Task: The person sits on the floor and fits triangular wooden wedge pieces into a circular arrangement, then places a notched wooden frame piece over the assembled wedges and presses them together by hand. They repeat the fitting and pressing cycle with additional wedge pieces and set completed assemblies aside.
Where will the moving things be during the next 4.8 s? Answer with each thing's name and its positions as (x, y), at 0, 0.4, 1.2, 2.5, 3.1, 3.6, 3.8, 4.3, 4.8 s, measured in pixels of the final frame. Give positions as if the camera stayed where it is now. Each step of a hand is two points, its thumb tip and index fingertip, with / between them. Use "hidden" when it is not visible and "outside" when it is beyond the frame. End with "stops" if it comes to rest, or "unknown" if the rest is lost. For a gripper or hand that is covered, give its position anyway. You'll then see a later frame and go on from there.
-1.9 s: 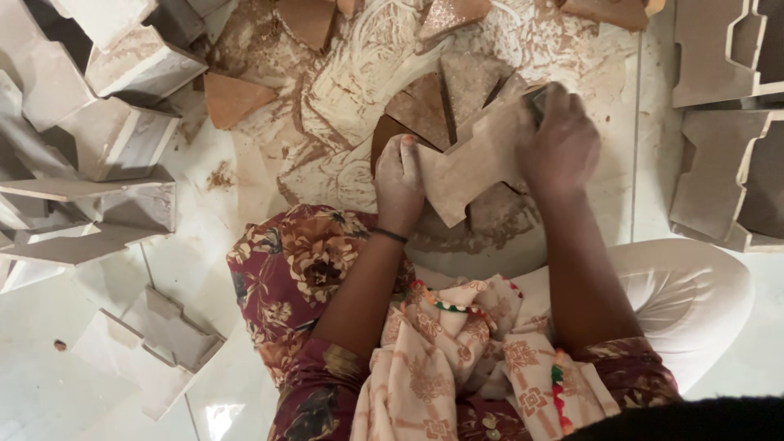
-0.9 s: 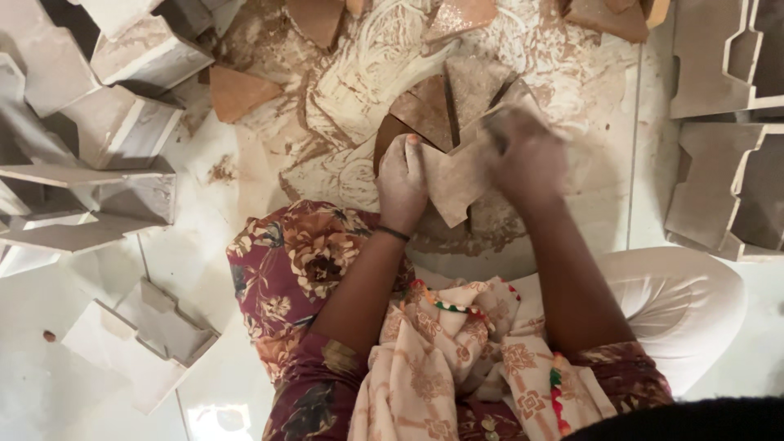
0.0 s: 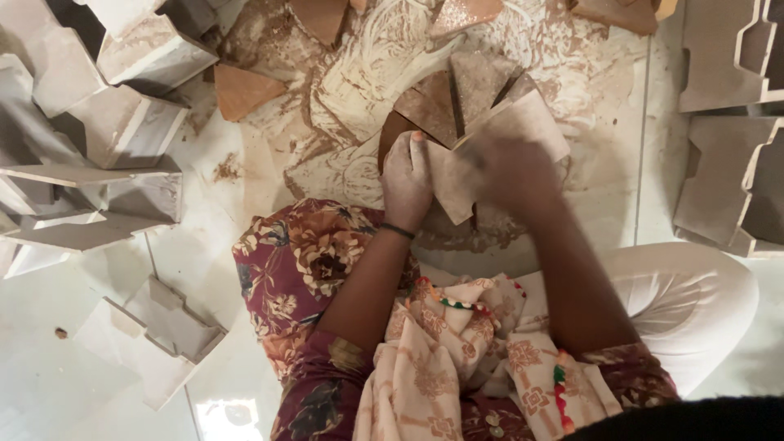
pale notched wooden holder: (492, 153) (494, 143) (469, 110) (514, 129) (490, 121) (465, 98) (466, 100) (467, 127) (477, 129)
dark folded sandpaper: (470, 157) (439, 174) (541, 115) (595, 165) (602, 72) (553, 102) (467, 136) (507, 101) (474, 115)
left hand: (415, 135)/(419, 137) (412, 128)/(419, 132) (413, 103)/(393, 89) (523, 132)/(508, 87) (440, 100)/(432, 82) (450, 160)/(403, 90) (443, 159)/(401, 88) (449, 185)/(402, 107) (450, 191)/(406, 107)
right hand: (479, 161)/(492, 141) (447, 186)/(449, 167) (541, 99)/(535, 97) (623, 170)/(610, 138) (605, 101)/(606, 45) (534, 113)/(545, 92) (463, 145)/(467, 124) (493, 134)/(489, 114) (479, 142)/(479, 123)

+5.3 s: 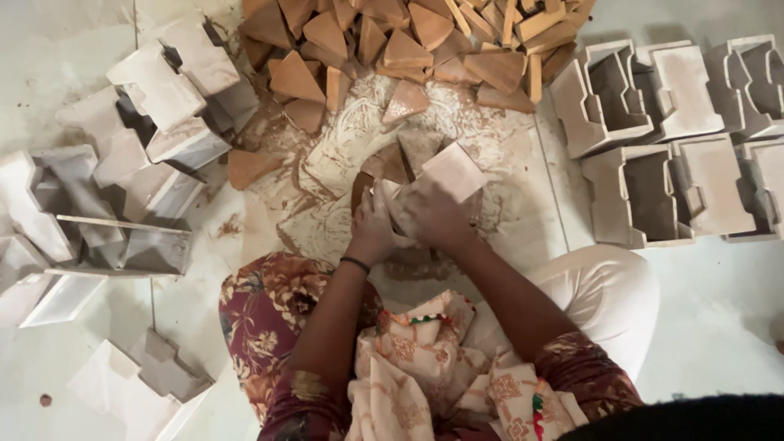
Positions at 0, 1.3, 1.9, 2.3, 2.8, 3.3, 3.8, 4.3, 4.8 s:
pale notched wooden holder: (431, 187) (433, 176) (434, 207) (445, 190) (452, 189) (450, 190) (449, 187) (447, 185) (439, 176)
dark folded sandpaper: (405, 200) (583, 154) (525, 169) (486, 181) (509, 172) (501, 176) (501, 181) (492, 180) (484, 172)
left hand: (419, 244)/(373, 178) (371, 192)/(391, 189) (372, 199)/(398, 216) (371, 193)/(369, 196) (375, 197)/(354, 193) (381, 196)/(354, 198) (375, 188)/(349, 190) (397, 196)/(361, 180) (414, 218)/(387, 170)
right hand: (418, 210)/(413, 198) (570, 162)/(585, 152) (508, 176)/(523, 164) (478, 188)/(489, 174) (498, 177)/(513, 161) (493, 181)/(505, 172) (496, 190)/(509, 172) (485, 189)/(498, 174) (478, 178)/(483, 160)

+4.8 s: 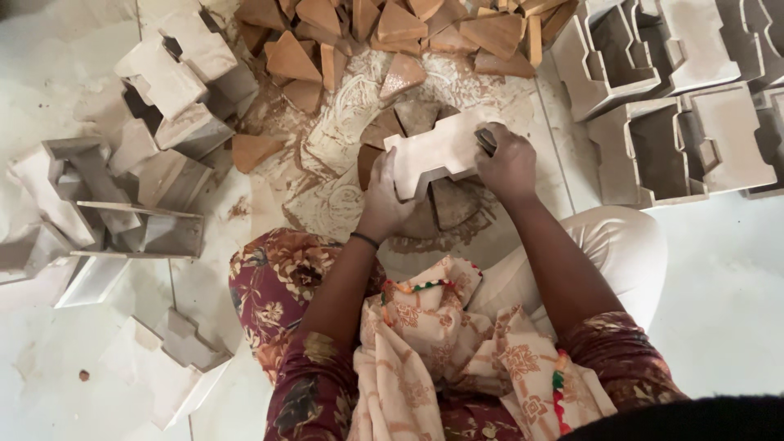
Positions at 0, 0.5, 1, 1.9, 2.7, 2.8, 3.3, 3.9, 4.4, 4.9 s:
pale notched wooden holder: (441, 149) (421, 161) (429, 167) (446, 168) (442, 156) (440, 157) (433, 161) (442, 154) (434, 155) (433, 158)
dark folded sandpaper: (486, 142) (474, 146) (432, 170) (405, 186) (402, 180) (411, 172) (456, 131) (471, 149) (484, 164) (468, 145)
left hand: (419, 193)/(388, 147) (401, 198)/(364, 162) (415, 218)/(374, 166) (421, 219)/(382, 161) (419, 199)/(377, 152) (423, 206)/(376, 158) (426, 213)/(377, 156) (428, 201)/(379, 148) (426, 203)/(381, 150) (424, 212)/(375, 158)
right hand: (480, 149)/(485, 130) (468, 152)/(472, 131) (431, 175)/(429, 158) (421, 196)/(414, 182) (421, 169)/(420, 160) (436, 155)/(433, 152) (448, 140)/(444, 133) (446, 167)/(445, 152) (482, 173)/(484, 153) (461, 171)/(460, 153)

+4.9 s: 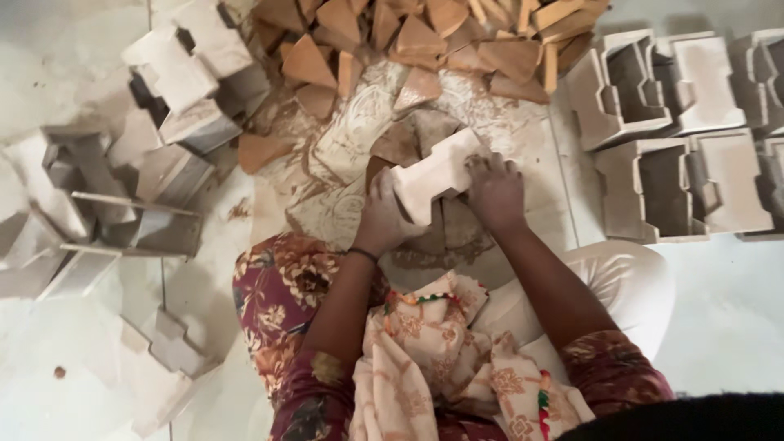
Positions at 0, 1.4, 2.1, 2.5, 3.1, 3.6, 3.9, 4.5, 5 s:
pale notched wooden holder: (440, 174) (444, 174) (448, 176) (448, 173) (462, 169) (464, 170) (465, 167) (461, 169) (458, 170)
dark folded sandpaper: (475, 164) (462, 163) (464, 149) (446, 157) (421, 184) (436, 199) (417, 164) hidden hidden
left hand: (427, 227)/(382, 168) (437, 228)/(391, 168) (439, 229)/(388, 167) (438, 228)/(387, 165) (446, 225)/(397, 168) (451, 225)/(400, 171) (451, 224)/(401, 171) (448, 224)/(395, 169) (444, 222)/(395, 171)
right hand: (466, 189)/(466, 171) (460, 181)/(454, 163) (452, 168)/(452, 153) (443, 177)/(434, 160) (439, 203)/(424, 194) (444, 213)/(433, 206) (426, 183)/(424, 179) (441, 185)/(434, 170) (466, 177)/(490, 145)

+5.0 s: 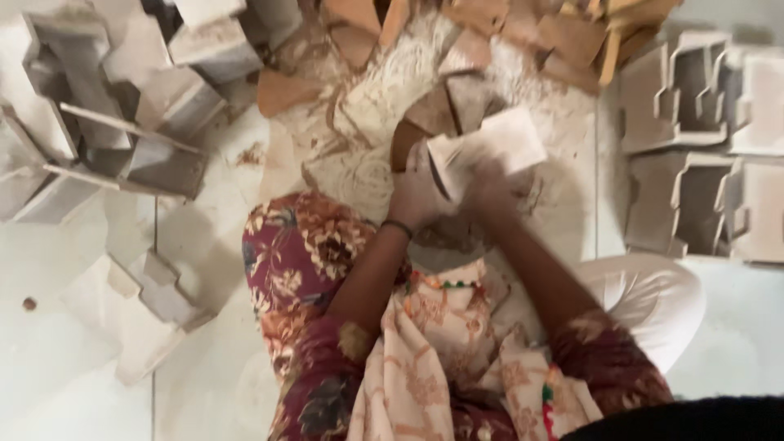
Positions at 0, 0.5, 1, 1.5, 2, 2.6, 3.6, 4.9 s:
pale notched wooden holder: (486, 149) (480, 150) (482, 153) (481, 153) (478, 154) (483, 146) (476, 135) (475, 136)
dark folded sandpaper: hidden (524, 126) (520, 141) (517, 156) (521, 145) (541, 121) (495, 130) (511, 124)
left hand: (461, 202)/(418, 139) (457, 206)/(415, 139) (458, 206)/(415, 136) (458, 208)/(418, 136) (455, 211)/(415, 136) (459, 194)/(422, 122) (461, 189)/(417, 113) (464, 191)/(418, 112)
right hand: (489, 158)/(520, 129) (502, 144)/(505, 129) (477, 138)/(485, 118) (515, 158)/(519, 146) (513, 158)/(514, 151) (520, 142)/(531, 123) (489, 144)/(494, 131) (493, 138)/(499, 126)

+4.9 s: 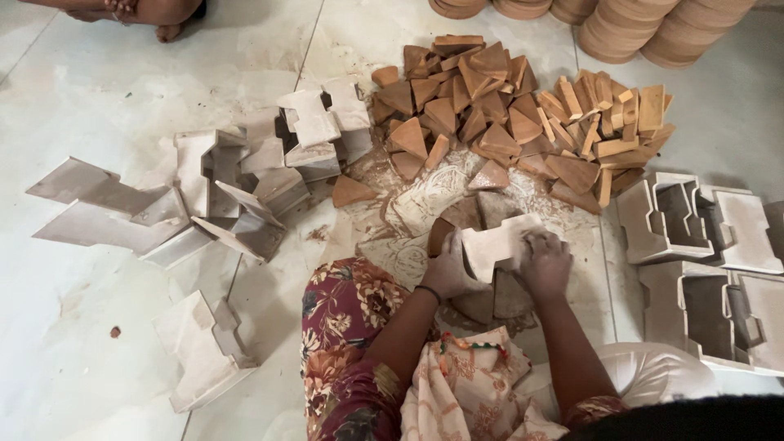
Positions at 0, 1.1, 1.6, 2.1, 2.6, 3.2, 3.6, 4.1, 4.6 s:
dark folded sandpaper: (532, 239) hidden (535, 243) (506, 249) (476, 255) (541, 239) (531, 238) (517, 236) (501, 246)
right hand: (517, 249)/(522, 240) (515, 250)/(517, 237) (522, 252)/(528, 242) (504, 260)/(505, 244) (490, 263)/(491, 250) (528, 247)/(533, 233) (496, 252)/(496, 244) (500, 245)/(501, 232) (496, 263)/(491, 248)

